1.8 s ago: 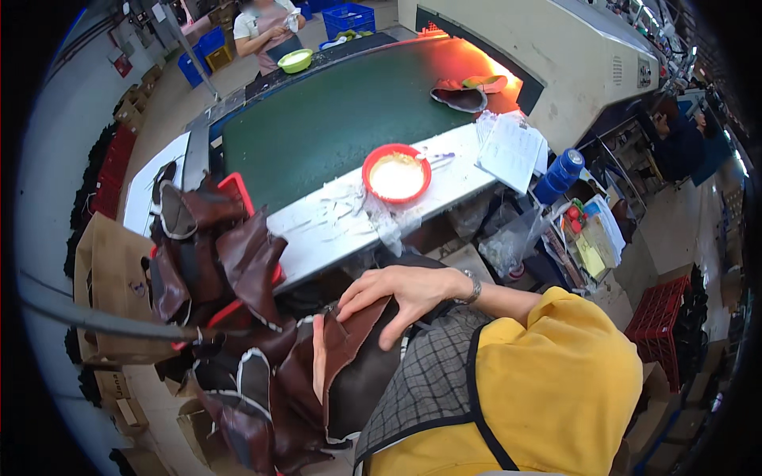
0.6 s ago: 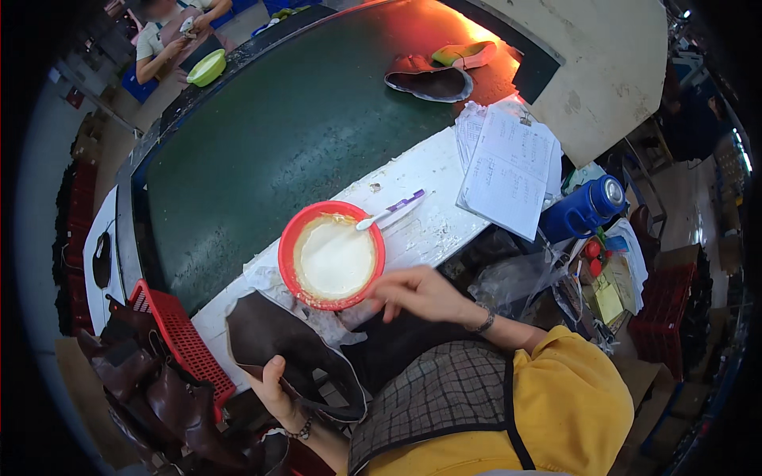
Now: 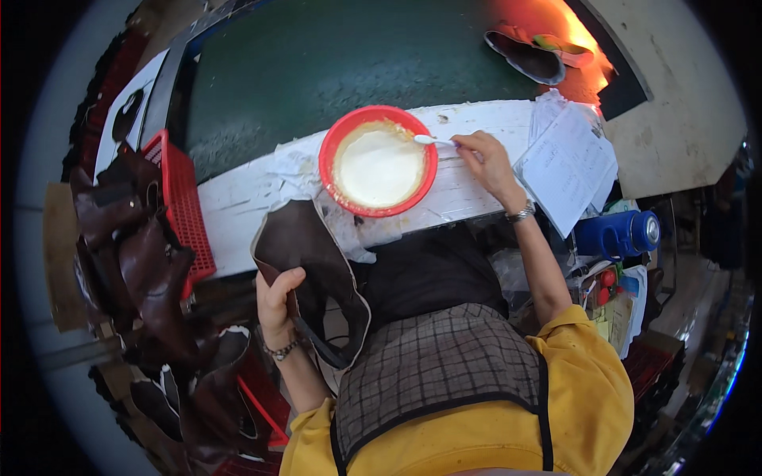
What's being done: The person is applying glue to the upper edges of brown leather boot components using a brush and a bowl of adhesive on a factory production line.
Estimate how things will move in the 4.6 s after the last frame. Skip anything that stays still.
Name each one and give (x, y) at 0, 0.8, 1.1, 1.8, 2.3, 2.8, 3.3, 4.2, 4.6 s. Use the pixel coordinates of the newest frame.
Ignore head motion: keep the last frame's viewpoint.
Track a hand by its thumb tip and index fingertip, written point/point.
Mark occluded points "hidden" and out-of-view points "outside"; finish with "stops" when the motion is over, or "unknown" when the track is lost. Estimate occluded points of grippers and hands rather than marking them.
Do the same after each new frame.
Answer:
white and purple toothbrush: (443, 142) (390, 156) (428, 147) (390, 152) (355, 141) (409, 149) (434, 153) (403, 118) (404, 95)
brown leather boot upper: (310, 276) (315, 250) (314, 242) (317, 222) (332, 243) (272, 200) (262, 190) (315, 176) (294, 148)
left hand: (292, 270)/(287, 238) (298, 240)/(294, 226) (301, 222)/(300, 208) (304, 191)/(302, 177) (326, 224)/(327, 210) (272, 184)/(246, 169) (288, 236)/(232, 188) (325, 261)/(254, 202) (311, 217)/(246, 172)
right hand: (460, 157)/(452, 144) (405, 155)/(399, 153) (453, 146)/(453, 135) (411, 155)/(406, 139) (378, 138)/(371, 127) (428, 147)/(426, 141) (449, 152)/(450, 143) (419, 122)/(419, 112) (419, 106)/(417, 96)

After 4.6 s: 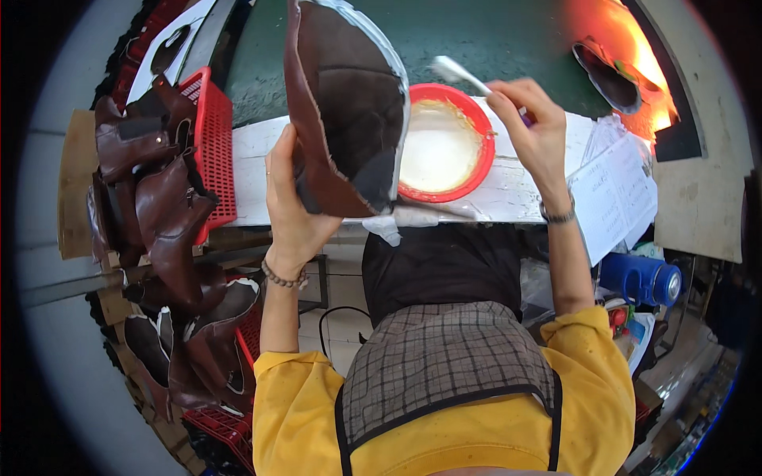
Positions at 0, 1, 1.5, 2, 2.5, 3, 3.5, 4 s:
white and purple toothbrush: (476, 83) (533, 108) (461, 152) (462, 130) (458, 110) (439, 120) (365, 134) (468, 137)
brown leather boot upper: (348, 113) (342, 92) (334, 88) (298, 85) (325, 197) (353, 207) (402, 229) (317, 184)
left hand: (351, 189)/(290, 129) (362, 176)/(283, 126) (367, 161)/(285, 149) (327, 160)/(249, 116) (273, 257)/(271, 194) (280, 240)/(292, 186) (312, 253)/(346, 178) (258, 234)/(303, 163)
right hand: (488, 98)/(488, 87) (543, 124)/(544, 108) (485, 159)/(485, 142) (479, 140)/(482, 138) (476, 114)/(476, 101) (465, 121)/(463, 110) (400, 120)/(390, 106) (483, 134)/(479, 124)

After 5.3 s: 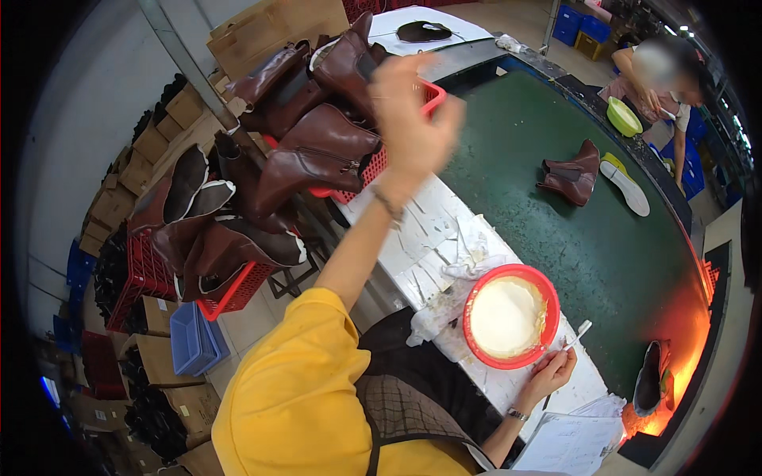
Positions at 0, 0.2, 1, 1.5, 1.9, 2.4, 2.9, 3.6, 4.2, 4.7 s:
white and purple toothbrush: (569, 344) (570, 343) (532, 336) (542, 359) (534, 308) (536, 317) (542, 349) (541, 333) (514, 342) (548, 321)
brown leather boot upper: (349, 65) (353, 67) (447, 239) (427, 236) (432, 308) (453, 250) (439, 231) (504, 257) (527, 250) (428, 276)
left hand: (449, 100)/(432, 62) (360, 78)/(325, 62) (395, 274)/(415, 267) (448, 221)/(452, 202) (451, 301)/(454, 298) (476, 233)/(475, 217) (403, 274)/(433, 209) (445, 310)/(446, 232) (477, 265)/(499, 261) (349, 276)/(399, 238)
right hand: (565, 351)/(564, 344) (564, 352)/(564, 345) (537, 348)/(539, 343) (546, 368)/(552, 361) (541, 325)/(549, 315) (537, 335)/(539, 328) (546, 357)/(549, 355) (545, 348)/(558, 341) (515, 353)/(522, 347) (551, 332)/(558, 325)

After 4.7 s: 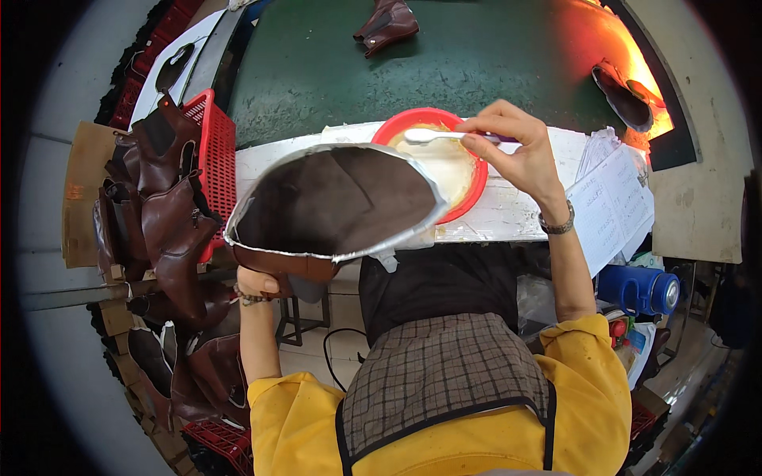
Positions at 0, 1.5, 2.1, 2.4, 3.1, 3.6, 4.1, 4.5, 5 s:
white and purple toothbrush: (452, 136) (514, 133) (517, 135) (523, 127) (499, 115) (458, 169) (468, 142) (436, 149) (457, 158)
brown leather boot upper: (327, 214) (316, 113) (404, 67) stops
brown leather boot upper: (176, 236) (176, 236) (176, 236) (176, 236) (188, 219) (324, 191) (333, 206) (347, 197) (317, 175)
left hand: (279, 281)/(283, 215) (273, 157)/(324, 117) (368, 76)/(378, 77) (364, 85)/(356, 65) (171, 271)/(156, 250) (328, 171)/(337, 156) (326, 190)/(333, 173) (331, 178)/(331, 169) (325, 190)/(277, 146)
right hand: (467, 141)/(466, 129) (515, 139)/(507, 141) (516, 145)/(512, 147) (523, 142)/(518, 142) (516, 128)/(511, 121) (472, 170)/(472, 163) (484, 150)/(484, 140) (457, 157)/(455, 143) (472, 162)/(472, 156)

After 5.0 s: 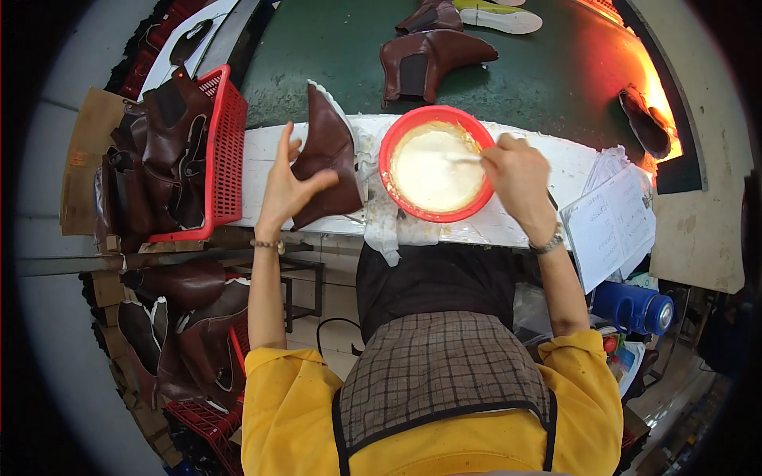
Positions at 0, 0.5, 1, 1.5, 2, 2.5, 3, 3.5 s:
white and purple toothbrush: (470, 159) (477, 148) (477, 153) (453, 184) (486, 132) (465, 166) (480, 154) (444, 141)
brown leather boot upper: (327, 161) (337, 147) (373, 146) (361, 103) (370, 147) (320, 190) (324, 194) (391, 228)
left hand: (335, 177)/(289, 128) (335, 209)/(298, 143) (366, 242)/(303, 159) (357, 164)/(296, 131) (350, 249)/(291, 165) (309, 288)/(330, 212) (245, 278)/(321, 248) (289, 262)/(372, 223)
right hand: (485, 165)/(486, 160) (491, 159)/(492, 150) (490, 163)/(490, 150) (476, 189)/(478, 173) (502, 144)/(501, 133) (478, 161)/(483, 159) (496, 160)/(496, 148) (471, 145)/(468, 132)

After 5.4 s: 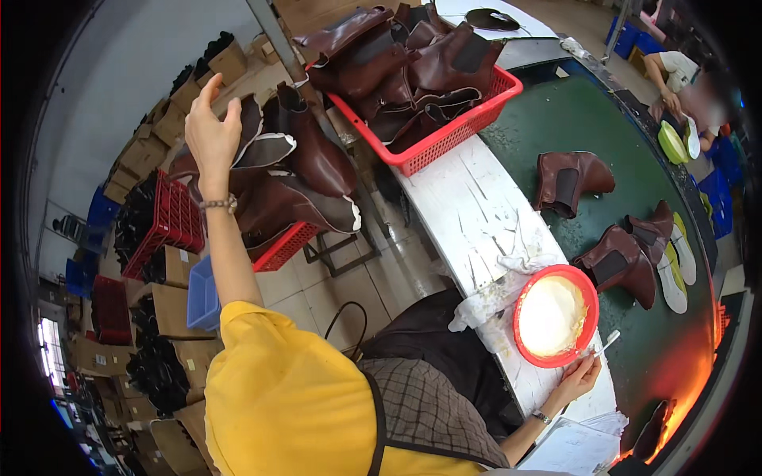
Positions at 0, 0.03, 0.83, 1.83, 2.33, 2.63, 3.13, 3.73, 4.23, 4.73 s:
white and purple toothbrush: (598, 352) (597, 354) (600, 354) (572, 348) (575, 316) (567, 326) (574, 340) (558, 333) (578, 339) (538, 347)
brown leather boot upper: (238, 131) (238, 131) (230, 130) (485, 228) (488, 292) (522, 266) (503, 234) (523, 258) (555, 241) (539, 199)
left hand: (238, 92)/(231, 69) (234, 90)/(228, 68) (248, 106)/(232, 73) (510, 240)/(522, 191) (518, 289)/(531, 282) (547, 252)/(555, 241) (469, 277)/(508, 200) (468, 297)/(514, 226) (500, 308)/(527, 214) (508, 258)/(528, 229)
right hand: (592, 358)/(591, 352) (592, 358)/(591, 352) (592, 358)/(592, 352) (574, 358)/(586, 349) (580, 335)/(591, 325) (566, 339)/(576, 333) (574, 356)/(576, 354) (558, 345)/(562, 340) (575, 351)/(589, 346) (538, 361)/(553, 354)

